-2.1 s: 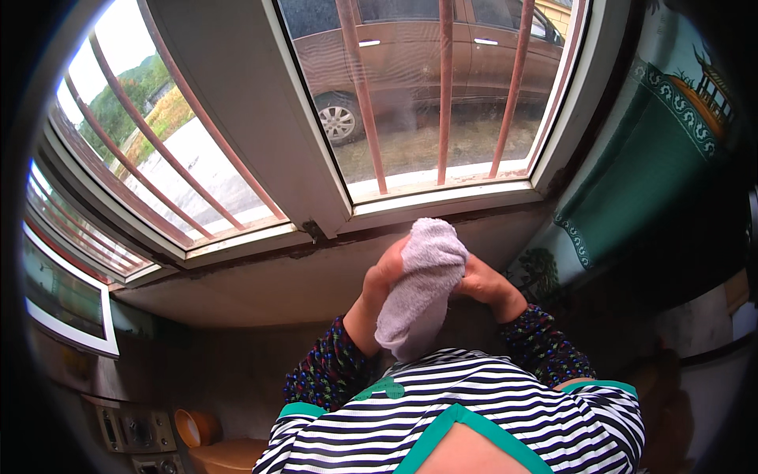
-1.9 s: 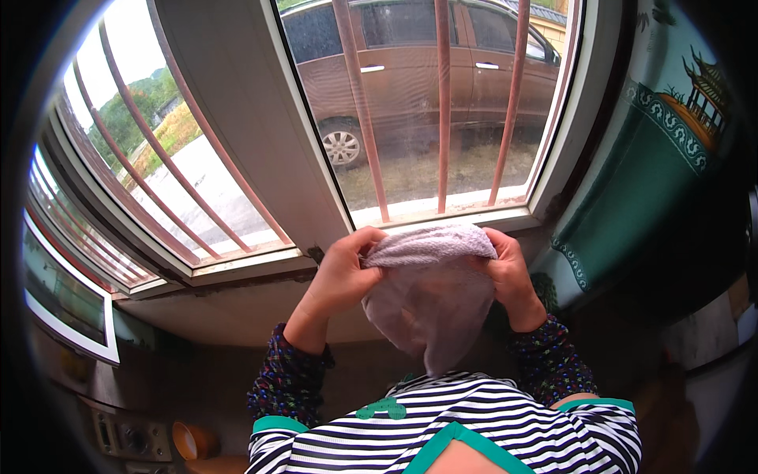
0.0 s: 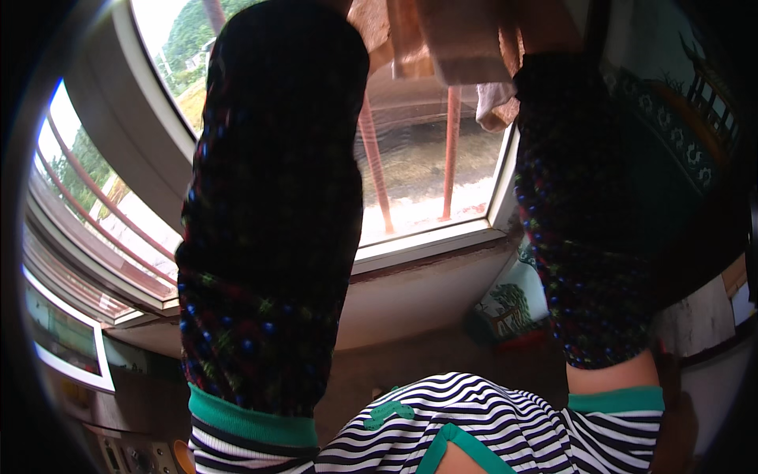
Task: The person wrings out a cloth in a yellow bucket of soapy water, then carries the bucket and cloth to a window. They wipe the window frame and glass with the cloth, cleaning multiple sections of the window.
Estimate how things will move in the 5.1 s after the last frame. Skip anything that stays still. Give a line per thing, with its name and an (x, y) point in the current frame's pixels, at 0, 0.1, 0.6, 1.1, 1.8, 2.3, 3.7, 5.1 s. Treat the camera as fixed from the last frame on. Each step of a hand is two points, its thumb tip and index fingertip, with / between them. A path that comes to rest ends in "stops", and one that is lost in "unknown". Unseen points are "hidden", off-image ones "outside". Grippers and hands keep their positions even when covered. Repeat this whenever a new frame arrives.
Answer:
pale lilac cloth: (444, 47) (453, 95) (440, 228) (344, 242) outside hidden hidden (450, 162)
left hand: outside outside (447, 258)/(446, 234) (361, 278)/(347, 269) (204, 17)/(167, 17) unknown

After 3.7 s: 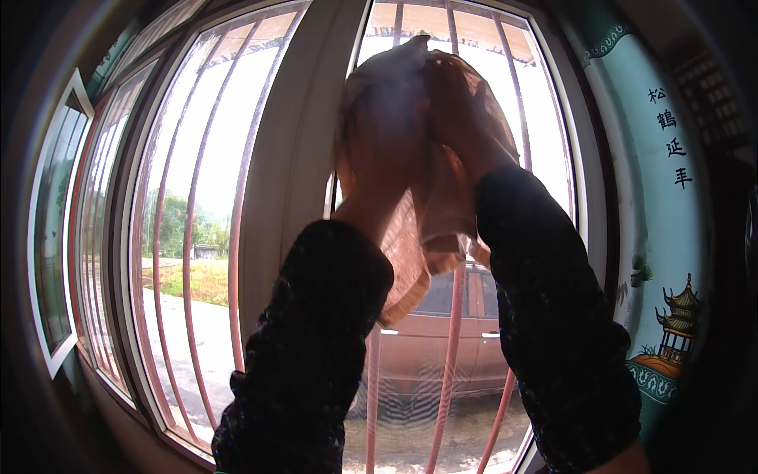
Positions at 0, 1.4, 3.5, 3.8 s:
pale lilac cloth: (420, 166) (477, 449) hidden (178, 314)
left hand: (426, 107)/(409, 87) outside/(464, 470) unknown
right hand: (418, 98)/(426, 62) (482, 444)/(509, 423) unknown

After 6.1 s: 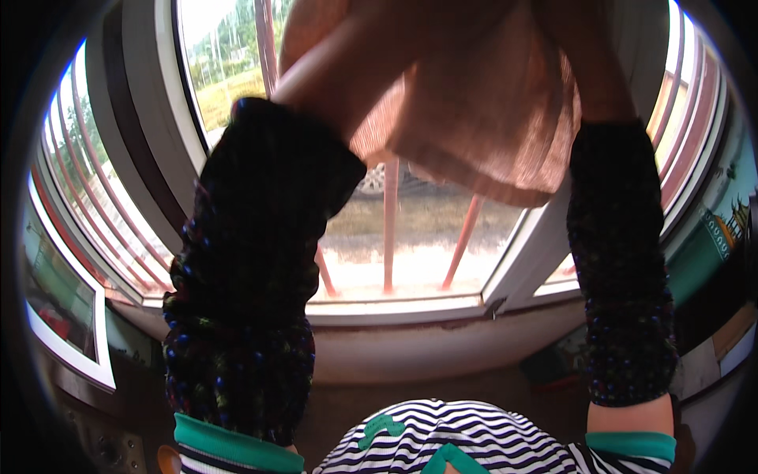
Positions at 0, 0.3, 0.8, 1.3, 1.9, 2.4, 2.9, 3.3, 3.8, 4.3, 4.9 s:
pale lilac cloth: (462, 107) (459, 235) (393, 309) (321, 306) (480, 380) (457, 418) (450, 430) (451, 430) (440, 429) (454, 389) (470, 344)
white-framed window sash: (403, 178) (403, 178) (403, 178) (403, 178) (403, 178) (403, 178) (403, 178) (403, 178) (403, 178) (403, 178) (407, 229)
left hand: outside (453, 274)/(447, 265) (392, 336)/(396, 320) (330, 327)/(326, 306) (459, 390)/(470, 382) (444, 402)/(450, 401) (436, 417)/(439, 417) (437, 423)/(441, 422) (427, 415)/(432, 415) (454, 330)/(453, 330) (458, 293)/(456, 304)

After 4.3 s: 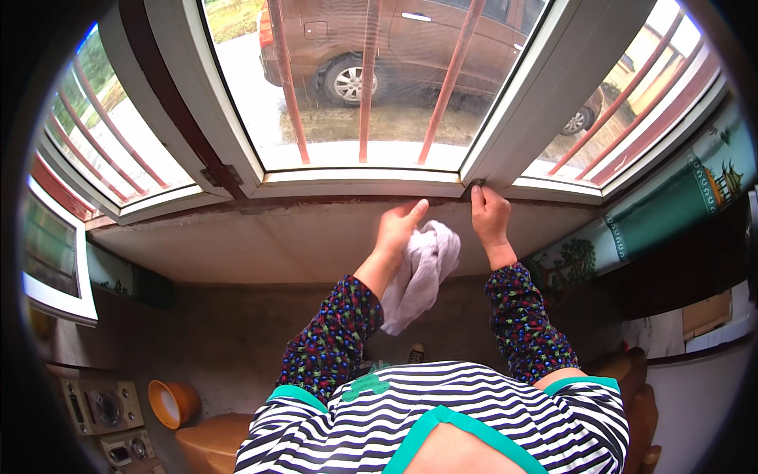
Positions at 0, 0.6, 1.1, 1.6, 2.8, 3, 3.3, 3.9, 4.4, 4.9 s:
pale lilac cloth: (423, 270) (439, 220) (415, 312) (460, 249) (443, 258) (445, 261) (444, 272) (452, 301) (405, 381) (308, 433)
white-framed window sash: (622, 101) (622, 101) (622, 101) (622, 101) (622, 101) (622, 101) (622, 101) (622, 101) (631, 184) (685, 263)
white-framed window sash: (361, 83) (359, 70) (355, 66) (362, 80) (363, 70) (354, 73) (342, 65) (319, 49) (157, 174) (131, 271)
left hand: (423, 205)/(421, 209) (427, 165)/(425, 178) (419, 257)/(417, 271) (463, 211)/(453, 203) (464, 214)/(458, 216) (461, 217)/(455, 219) (459, 221)/(452, 223) (451, 254)/(446, 257) (389, 369)/(383, 367) (280, 419)/(269, 413)
right hand: (475, 187)/(479, 201) (462, 188)/(468, 197) (461, 186)/(465, 202) (465, 190)/(470, 201) (464, 199)/(468, 211) (461, 200)/(466, 212) (458, 203)/(463, 216) (463, 261)/(469, 269) (534, 257)/(505, 250) (574, 335)/(557, 336)

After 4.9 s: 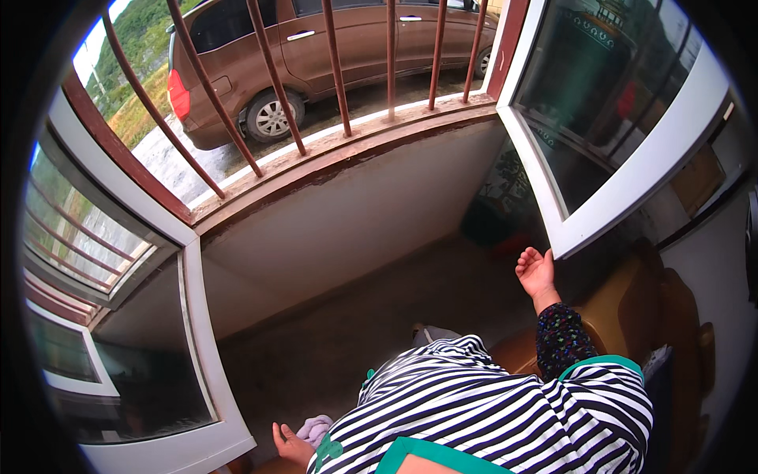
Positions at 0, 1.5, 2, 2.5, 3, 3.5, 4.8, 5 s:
pale lilac cloth: (314, 430) (572, 180) (603, 153) (564, 150) (527, 192) (561, 123) (545, 155) (533, 143)
white-framed window sash: (604, 107) (580, 67) (568, 53) (567, 63) (568, 69) stops
left hand: (281, 421)/(273, 420) (525, 113)/(517, 95) (505, 111)/(506, 100) (508, 112)/(512, 101) (513, 111)/(514, 99) stops
right hand: (542, 245)/(524, 252) (601, 174)/(594, 172) (591, 136)/(596, 124) (554, 131)/(556, 121) (538, 177)/(536, 168) (547, 129)/(551, 113) (544, 122)/(543, 118) (532, 132)/(526, 127)

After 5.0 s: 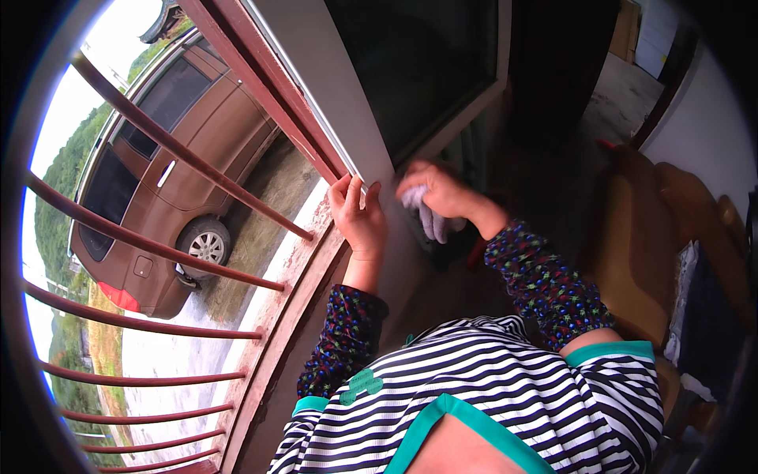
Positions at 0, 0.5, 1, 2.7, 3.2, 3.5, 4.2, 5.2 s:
pale lilac cloth: (429, 213) (420, 199) (438, 251) hidden (455, 78) (442, 14) (475, 69) (428, 225)
white-framed window sash: (415, 65) (422, 59) (402, 47) outside outside outside (362, 19) (415, 55)
left hand: (374, 189)/(364, 175) (371, 189)/(363, 177) (370, 198)/(333, 179) (359, 211)/(341, 193) (358, 208)/(341, 194) (361, 205)/(345, 193) (363, 198)/(343, 187) (364, 218)/(337, 200)
right hand: (419, 197)/(406, 196) (400, 188)/(402, 171) (462, 195)/(442, 187) unknown

